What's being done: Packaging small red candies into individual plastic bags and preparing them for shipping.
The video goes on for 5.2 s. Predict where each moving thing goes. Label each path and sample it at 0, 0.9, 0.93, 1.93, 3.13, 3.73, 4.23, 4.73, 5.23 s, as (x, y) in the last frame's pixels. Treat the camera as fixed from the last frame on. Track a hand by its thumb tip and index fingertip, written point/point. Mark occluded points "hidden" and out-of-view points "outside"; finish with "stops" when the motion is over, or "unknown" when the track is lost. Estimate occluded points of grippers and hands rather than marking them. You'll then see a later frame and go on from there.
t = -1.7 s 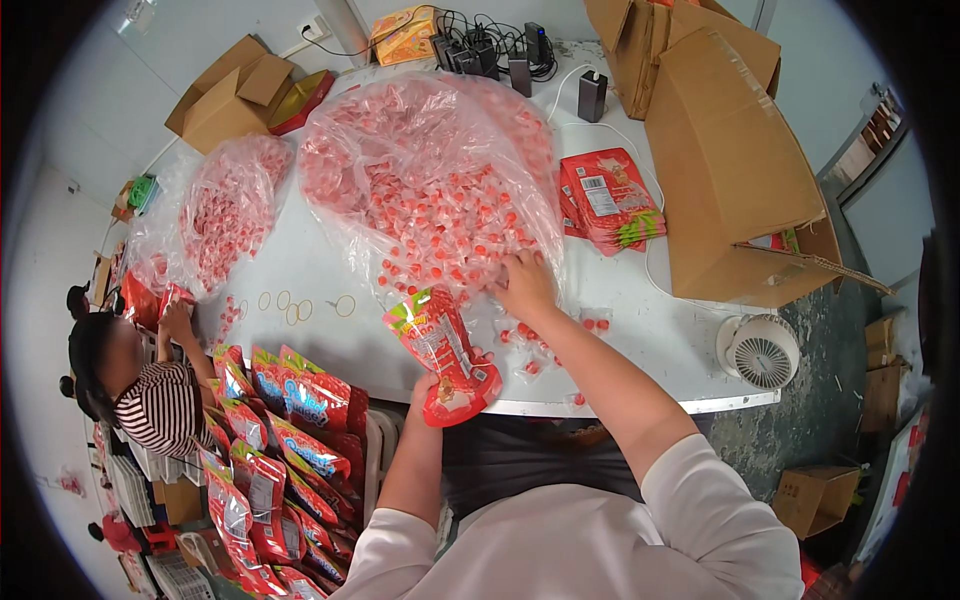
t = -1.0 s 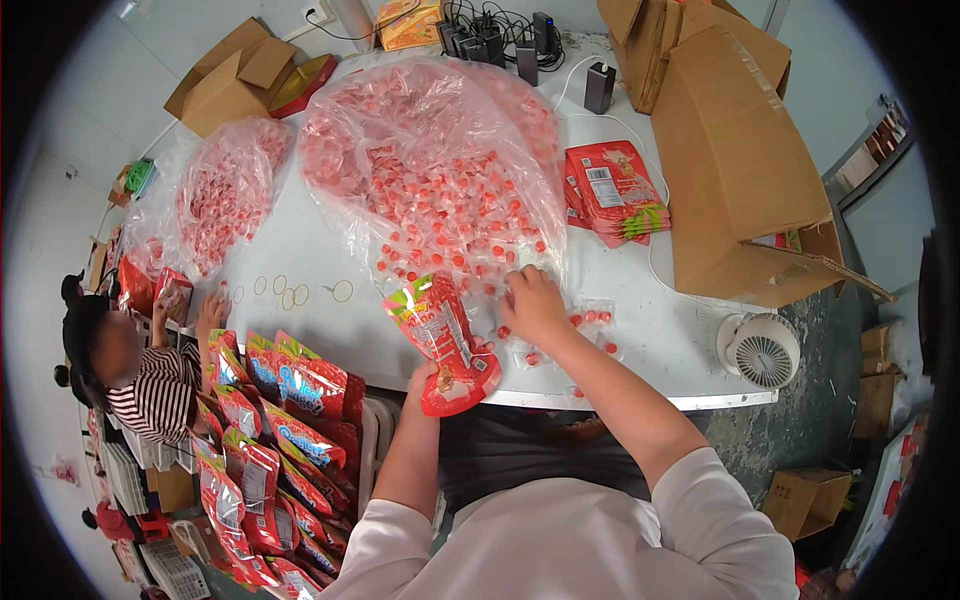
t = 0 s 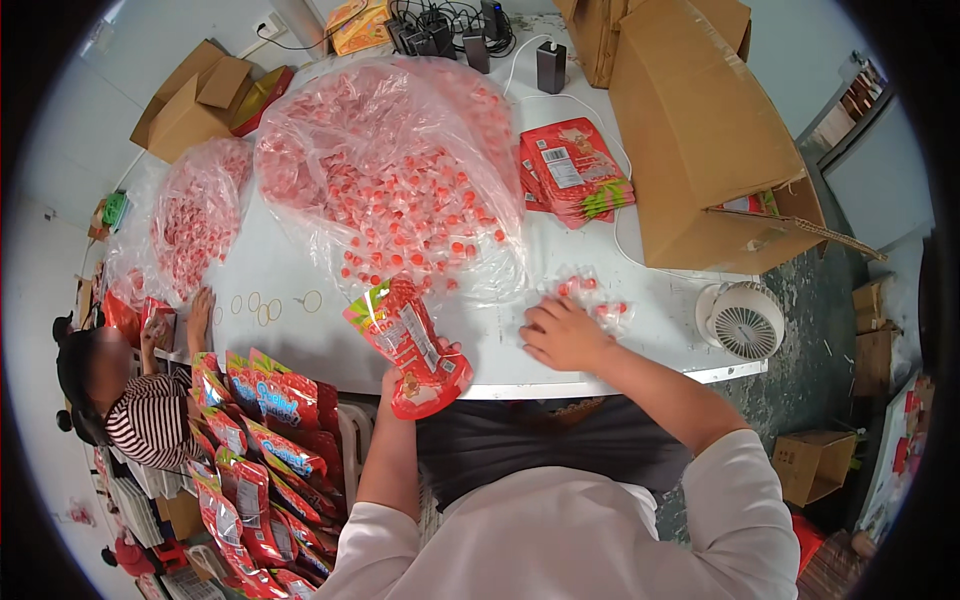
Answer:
red candy pouch: (408, 348) (556, 316) (560, 315) (568, 317) (477, 340) (512, 357) (532, 339) (553, 348) (507, 369)
handful of wrapped red candies: (546, 324) (607, 276) (612, 277) (597, 281) hidden hidden hidden hidden hidden
handful of wrapped red candies: (597, 304) (597, 304) (597, 304) (597, 304) (597, 304) (609, 280) (611, 301) (598, 320) hidden
left hand: (396, 370)/(432, 324) (550, 355)/(524, 304) (550, 354)/(527, 303) (559, 360)/(529, 306) (500, 376)/(473, 324) (525, 393)/(496, 343) (520, 373)/(500, 323) (554, 383)/(528, 334) (525, 406)/(506, 355)
right hand: (528, 350)/(524, 334) (624, 239)/(620, 251) (622, 243)/(619, 254) (616, 246)/(607, 250) (595, 362)/(623, 312) (581, 299)/(590, 266) (601, 290)/(598, 297) (644, 270)/(597, 272) (560, 314)/(594, 252)

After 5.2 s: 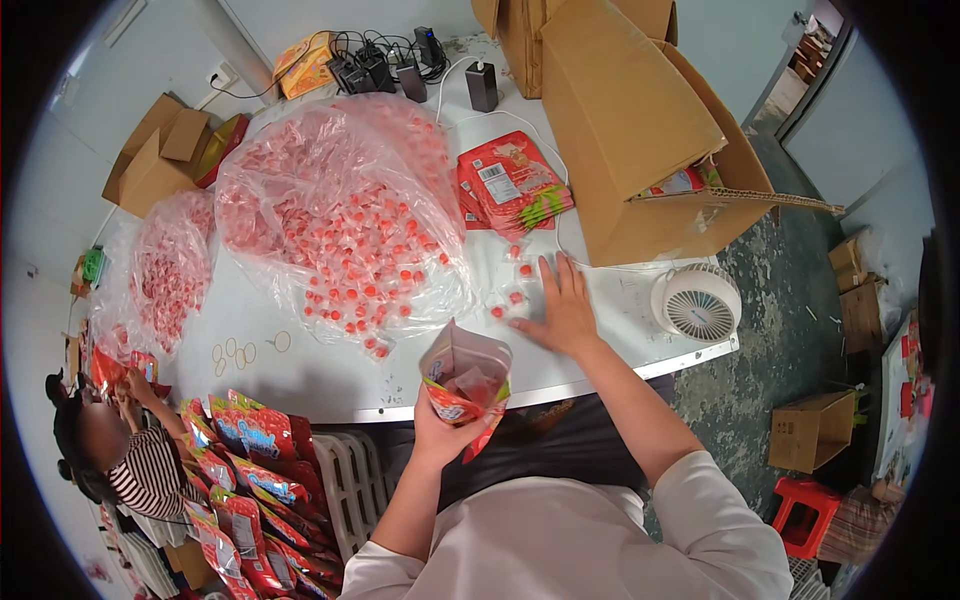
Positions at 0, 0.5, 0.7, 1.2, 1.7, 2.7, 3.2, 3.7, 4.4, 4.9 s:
red candy pouch: (465, 384) (474, 390) (476, 373) (453, 382) (481, 368) (495, 400) (519, 411) (517, 401) (522, 428) (519, 427)
small bunch of wrapped red candies: (516, 291) (503, 290) (511, 307) (507, 321) (403, 323) hidden hidden hidden hidden hidden
left hand: (488, 417)/(463, 371) (487, 425)/(452, 379) (474, 410)/(440, 368) (460, 412)/(419, 373) (478, 401)/(447, 360) (508, 415)/(476, 373) (528, 427)/(516, 387) (510, 414)/(477, 361) (514, 429)/(516, 420) (514, 439)/(512, 432)
right hand: (516, 324)/(541, 259) (502, 300)/(504, 286) (514, 304)/(516, 297) (516, 302)/(521, 313) (509, 318)/(501, 292) (544, 421)/(530, 418) (553, 448)/(537, 440) (558, 411)/(566, 400) (537, 429)/(534, 415) (539, 434)/(535, 424)

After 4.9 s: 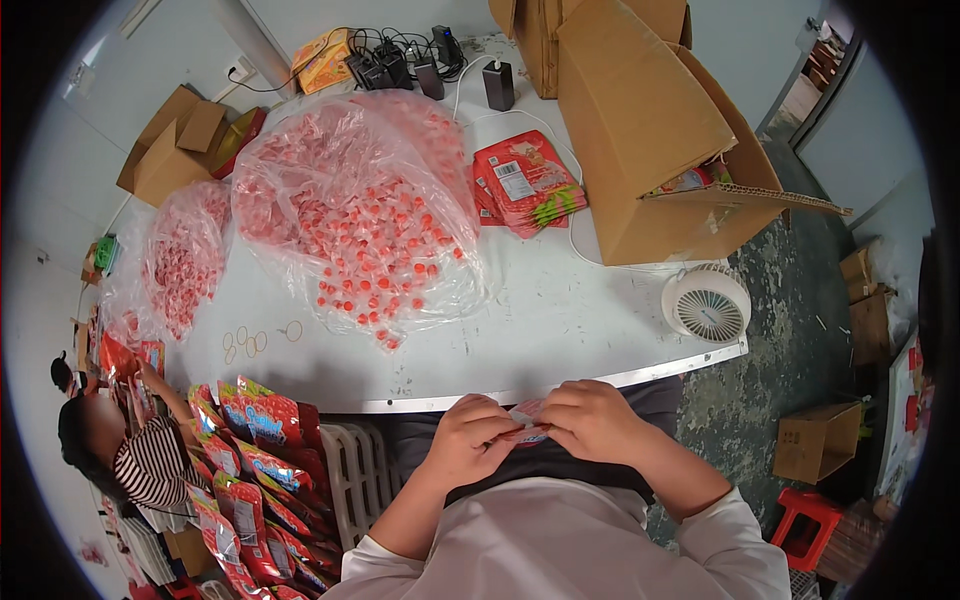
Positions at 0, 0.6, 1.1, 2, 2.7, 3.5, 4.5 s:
red candy pouch: (526, 423) (529, 430) (527, 427) (526, 418) (532, 426) (531, 441) (519, 444)
left hand: (521, 435)/(519, 427) (521, 441)/(523, 431) (516, 440)/(522, 431) (504, 427)/(503, 417) (504, 441)/(518, 427) (520, 452)/(520, 441) (495, 466)/(488, 463)
right hand: (546, 431)/(543, 421) (553, 438)/(550, 430) (547, 435)/(536, 427) (557, 417)/(553, 407) (551, 430)/(546, 420) (545, 445)/(533, 435) (528, 455)/(520, 444)

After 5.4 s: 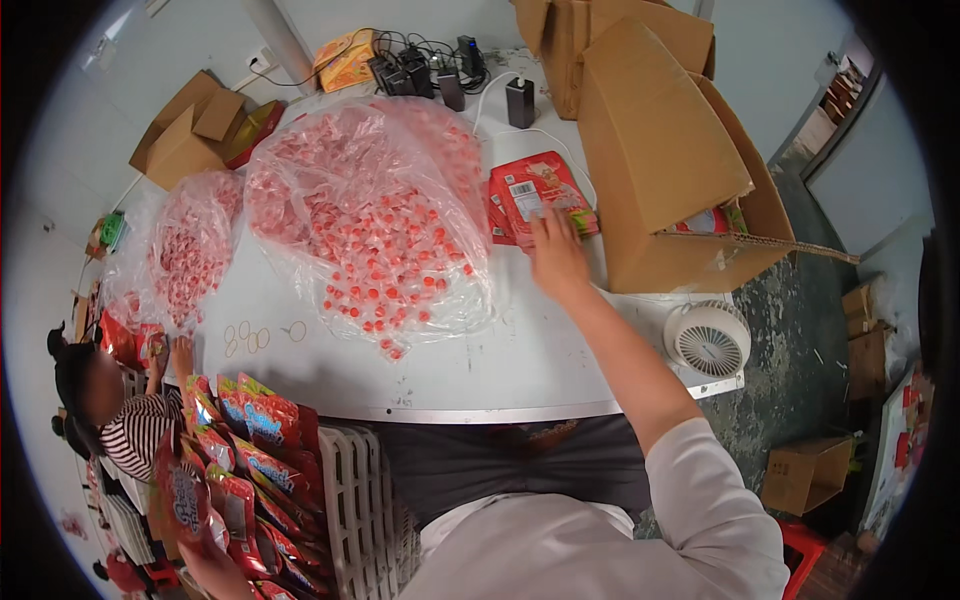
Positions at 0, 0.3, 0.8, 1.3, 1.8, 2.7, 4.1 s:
red candy pouch: (185, 495) (202, 515) (230, 511) (252, 484) stops
red candy pouch: (543, 192) (539, 204) (539, 210) (529, 215) (502, 446) (543, 443) (538, 418)
left hand: (205, 537)/(181, 519) (226, 562)/(193, 542) (262, 557)/(224, 539) (283, 524)/(236, 496) (547, 493)/(538, 399) (559, 471)/(528, 392) (567, 455)/(578, 384)
right hand: (527, 259)/(524, 226) (550, 258)/(542, 240) (557, 261)/(554, 241) (572, 264)/(571, 253) (535, 416)/(530, 404) (559, 420)/(547, 394) (580, 421)/(584, 415)

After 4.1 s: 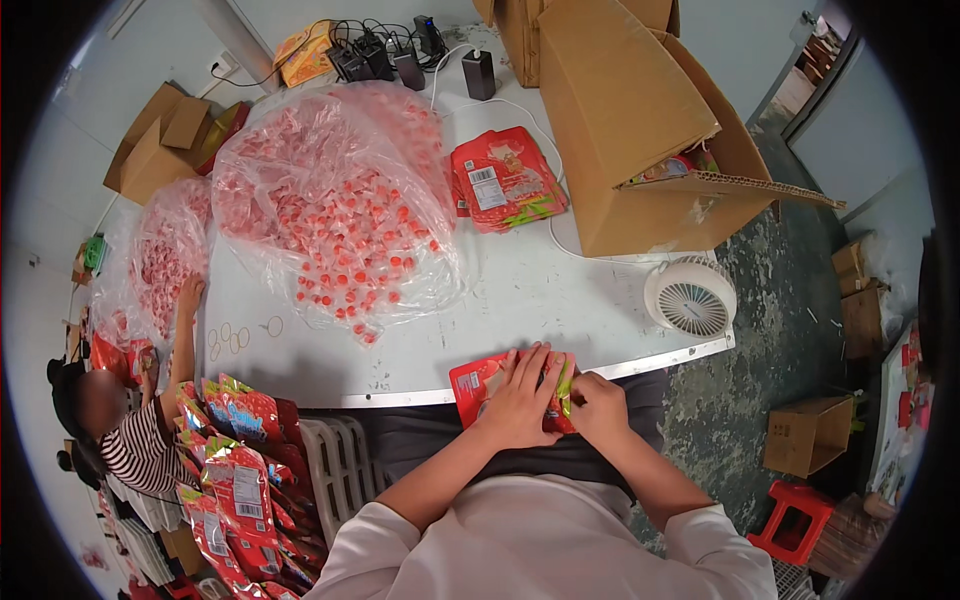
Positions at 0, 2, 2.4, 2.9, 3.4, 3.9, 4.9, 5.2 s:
red candy pouch: (514, 393) (506, 441) (480, 440) (375, 392) (378, 391) (378, 390) (385, 395) (374, 407)
bunch of wrapped red candies: hidden hidden (407, 269) (405, 272) (448, 309) (462, 314) stops
left hand: (556, 430)/(560, 356) (511, 474)/(532, 415) (467, 468)/(471, 415) (379, 431)/(406, 379) (375, 423)/(404, 371) (369, 425)/(399, 364) (374, 432)/(401, 363) (354, 415)/(387, 387)

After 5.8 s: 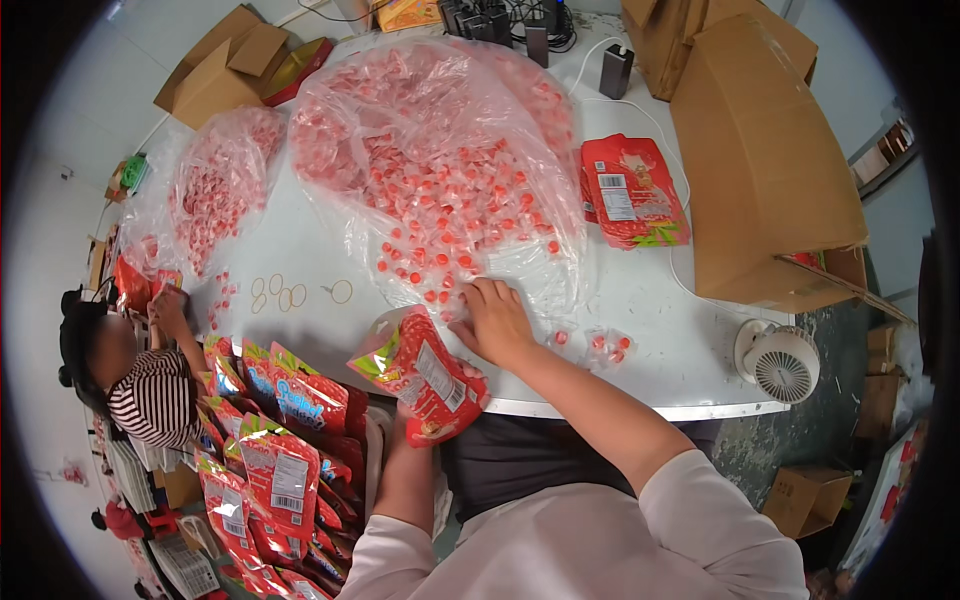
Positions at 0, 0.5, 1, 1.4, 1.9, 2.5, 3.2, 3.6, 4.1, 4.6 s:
left hand: (409, 387)/(448, 363) (410, 381)/(441, 366) (411, 381)/(442, 376) (416, 376)/(451, 371) (418, 377)/(452, 374) (423, 379)/(455, 376) (411, 383)/(455, 369) (405, 388)/(447, 381) (413, 385)/(452, 383) (409, 390)/(460, 374)
right hand: (460, 327)/(464, 295) (463, 354)/(463, 325) (499, 362)/(487, 345) (465, 310)/(456, 285) (501, 348)/(496, 341) (534, 369)/(519, 359) (484, 301)/(484, 274) (494, 275)/(500, 245) (508, 289)/(502, 268) (488, 292)/(484, 259)

